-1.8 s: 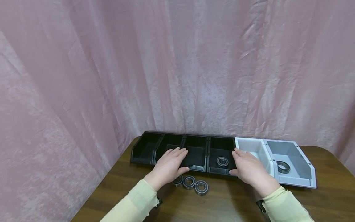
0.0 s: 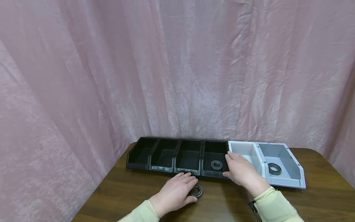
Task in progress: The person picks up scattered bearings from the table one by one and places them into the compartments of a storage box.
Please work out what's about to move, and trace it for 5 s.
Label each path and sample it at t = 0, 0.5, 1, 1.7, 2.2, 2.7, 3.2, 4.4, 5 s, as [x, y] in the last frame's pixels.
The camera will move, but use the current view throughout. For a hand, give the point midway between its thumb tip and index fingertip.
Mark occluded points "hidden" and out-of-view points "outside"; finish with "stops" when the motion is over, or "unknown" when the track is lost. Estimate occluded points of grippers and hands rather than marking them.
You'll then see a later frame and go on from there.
metal ball bearing: [196, 191] [196, 191] [196, 191] [197, 192] [197, 192] [197, 192] [196, 188] [192, 170] [189, 161]
left hand: [196, 189] [196, 190] [196, 193] [196, 193] [196, 194] [196, 193] [196, 188] [192, 170] [188, 160]

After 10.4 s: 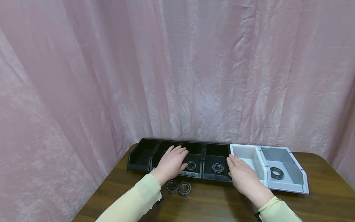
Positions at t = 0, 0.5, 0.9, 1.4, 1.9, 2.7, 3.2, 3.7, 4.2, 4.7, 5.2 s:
left hand: [186, 158] [190, 169] [190, 177] [189, 185] [188, 187] [187, 188] [187, 189] [187, 189] [185, 189] stops

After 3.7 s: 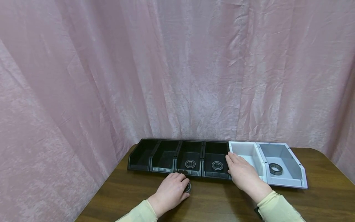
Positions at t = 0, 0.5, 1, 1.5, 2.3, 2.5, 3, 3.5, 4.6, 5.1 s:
metal ball bearing: [186, 187] [186, 187] [185, 187] [186, 187] [185, 187] [185, 187] [186, 188] [187, 187] [183, 182] [179, 176]
left hand: [187, 187] [185, 188] [184, 187] [184, 187] [184, 189] [184, 188] [185, 189] [186, 188] [182, 183] [178, 177]

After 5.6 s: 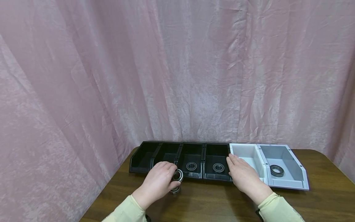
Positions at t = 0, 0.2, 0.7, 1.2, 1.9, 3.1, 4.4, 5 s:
metal ball bearing: [177, 176] [175, 173] [169, 168] [164, 162] [162, 157] [166, 157] [168, 161] [169, 162]
left hand: [176, 176] [174, 173] [168, 168] [164, 162] [161, 157] [165, 157] [167, 162] [167, 163]

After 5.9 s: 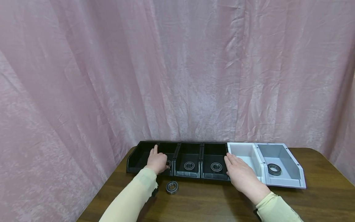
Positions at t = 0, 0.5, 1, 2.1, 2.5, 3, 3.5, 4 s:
left hand: [165, 166] [165, 166] [166, 164] [165, 157] [166, 157] [169, 160] [173, 168] [175, 175]

